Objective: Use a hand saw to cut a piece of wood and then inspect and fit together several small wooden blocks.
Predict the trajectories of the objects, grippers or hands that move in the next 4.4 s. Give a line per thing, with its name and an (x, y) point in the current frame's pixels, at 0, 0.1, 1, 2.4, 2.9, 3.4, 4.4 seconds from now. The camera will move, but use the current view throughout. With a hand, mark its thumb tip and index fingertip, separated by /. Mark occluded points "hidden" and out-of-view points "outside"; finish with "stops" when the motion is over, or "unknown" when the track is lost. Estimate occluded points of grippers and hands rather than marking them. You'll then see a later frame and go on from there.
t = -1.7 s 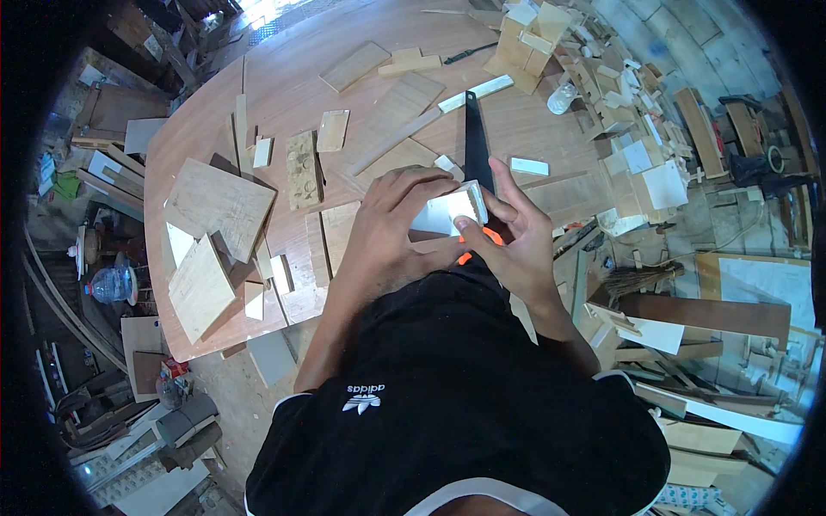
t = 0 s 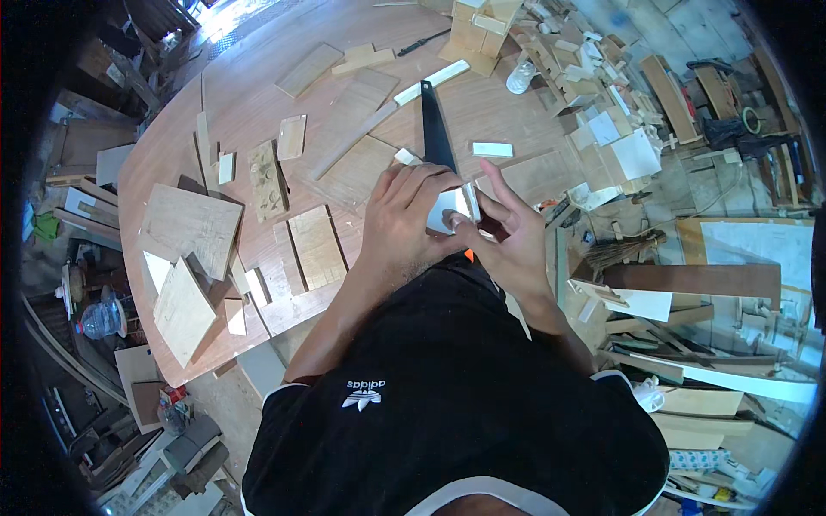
stack of white-faced wooden blocks: (450, 209) (454, 208) (453, 220) (455, 193) (463, 193) (462, 199) (460, 220)
left hand: (458, 224)/(457, 179) (464, 223)/(460, 180) (464, 240)/(461, 196) (421, 215)/(408, 203) (421, 222)/(412, 203) (414, 233)/(400, 205) (414, 232)/(414, 207)
right hand: (457, 219)/(486, 162) (458, 219)/(487, 162) (456, 232)/(485, 176) (477, 206)/(498, 157) (491, 200)/(497, 157) (490, 212)/(506, 165) (481, 240)/(506, 185)

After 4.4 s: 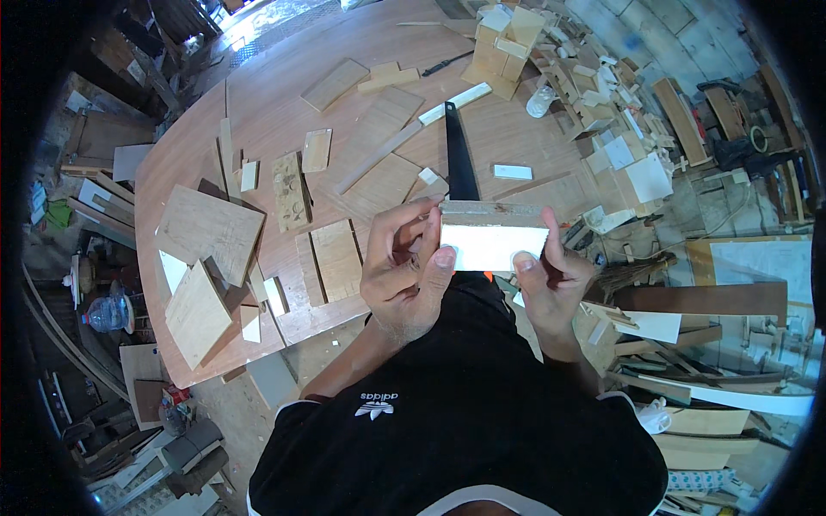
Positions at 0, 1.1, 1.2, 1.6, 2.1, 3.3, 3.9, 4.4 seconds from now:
stack of white-faced wooden blocks: (493, 239) (490, 230) (489, 230) (486, 232) (488, 226) (466, 236) stops
left hand: (452, 248)/(453, 225) (442, 260)/(464, 218) (442, 260)/(462, 219) (437, 245)/(462, 202) (456, 244)/(437, 185) (469, 221)/(464, 208) (468, 261)/(475, 211) (478, 256)/(475, 212)
right hand: (510, 258)/(534, 207) (518, 236)/(530, 188) (517, 235)/(530, 186) (513, 244)/(530, 194) (512, 246)/(536, 192) (467, 256)/(516, 180) (468, 250)/(511, 187) (468, 252)/(510, 189)

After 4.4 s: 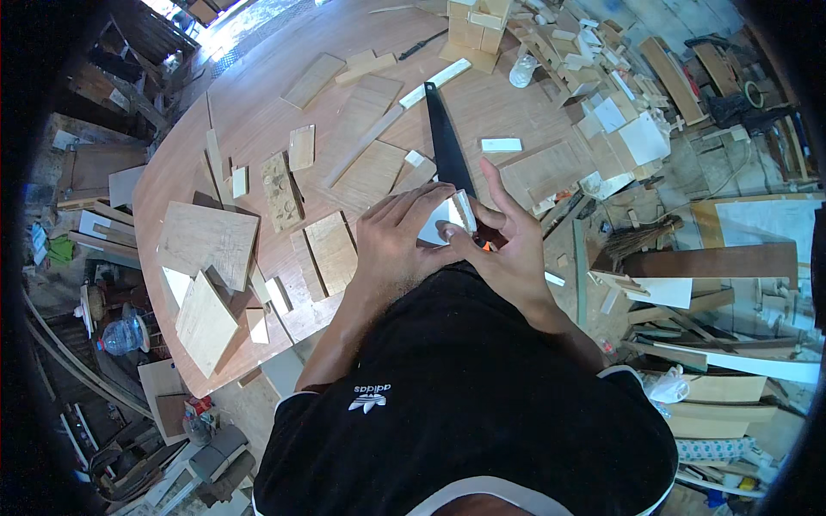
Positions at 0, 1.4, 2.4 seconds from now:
stack of white-faced wooden blocks: (444, 218) (425, 217) (426, 192)
hand saw with orange handle: (450, 160) (450, 160) (470, 174)
left hand: (461, 234)/(451, 190) (409, 182)/(403, 204) (410, 160)/(405, 186)
right hand: (448, 231)/(487, 162) (435, 235)/(449, 175) (464, 237)/(472, 237)

